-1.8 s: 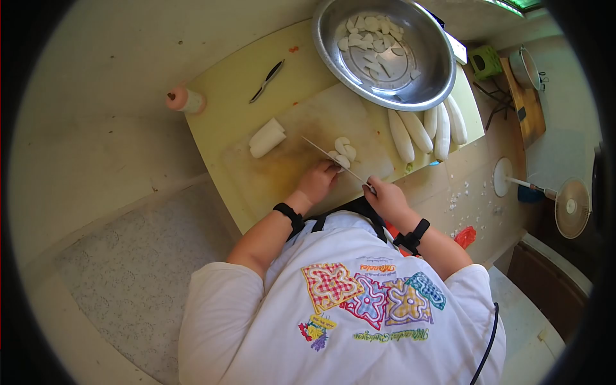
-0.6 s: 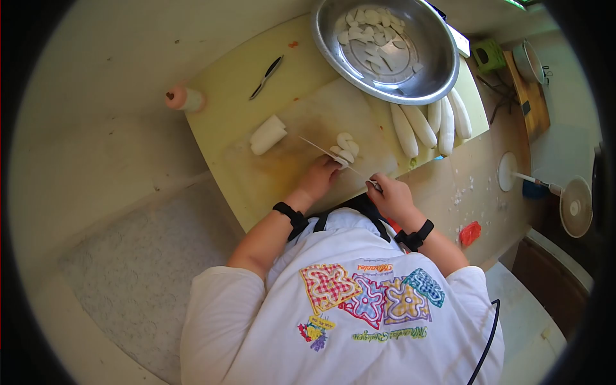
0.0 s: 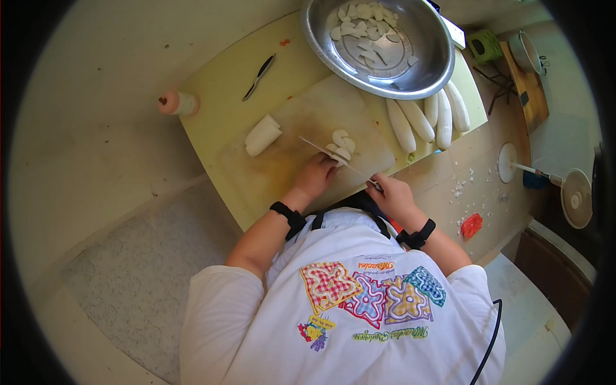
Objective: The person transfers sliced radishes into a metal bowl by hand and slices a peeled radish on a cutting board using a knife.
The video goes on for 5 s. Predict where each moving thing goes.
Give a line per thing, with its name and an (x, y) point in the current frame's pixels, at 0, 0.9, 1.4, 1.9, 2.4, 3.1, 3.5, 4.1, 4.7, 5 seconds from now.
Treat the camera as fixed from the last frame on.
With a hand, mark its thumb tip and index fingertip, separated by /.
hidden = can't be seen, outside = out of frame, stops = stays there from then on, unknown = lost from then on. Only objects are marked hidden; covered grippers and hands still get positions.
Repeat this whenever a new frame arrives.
kitchen cleaver: (339, 160) (337, 161) (333, 158) (335, 155) (324, 153) (333, 148) (333, 157) (330, 157) (326, 157) (326, 153)
right hand: (370, 187)/(374, 182) (369, 186)/(375, 183) (367, 183)/(375, 182) (367, 180)/(374, 181) (356, 176)/(362, 174) (362, 173)/(369, 173) (363, 181)/(370, 180) unknown

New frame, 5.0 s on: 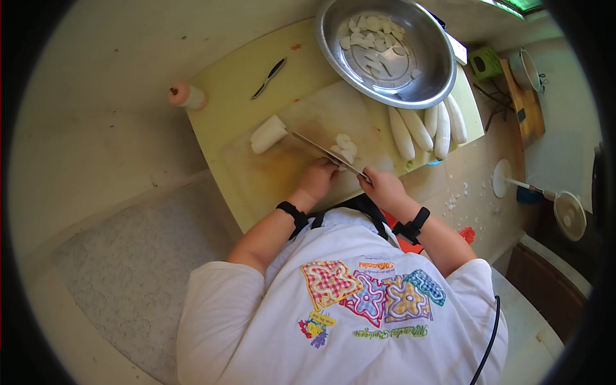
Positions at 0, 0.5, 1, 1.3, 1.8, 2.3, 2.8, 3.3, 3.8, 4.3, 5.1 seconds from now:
kitchen cleaver: (330, 154) (327, 154) (324, 155) (325, 152) (341, 159) (349, 163) (347, 164) (346, 164) (336, 158) (326, 151) (334, 156)

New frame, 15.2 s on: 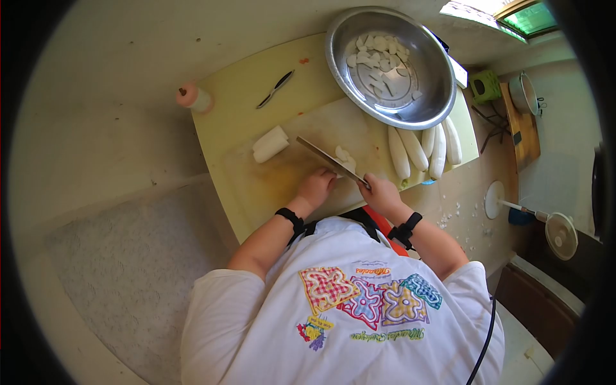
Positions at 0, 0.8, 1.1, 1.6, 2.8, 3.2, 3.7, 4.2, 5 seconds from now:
kitchen cleaver: (332, 161) (333, 170) (330, 174) (330, 170) (332, 168) stops

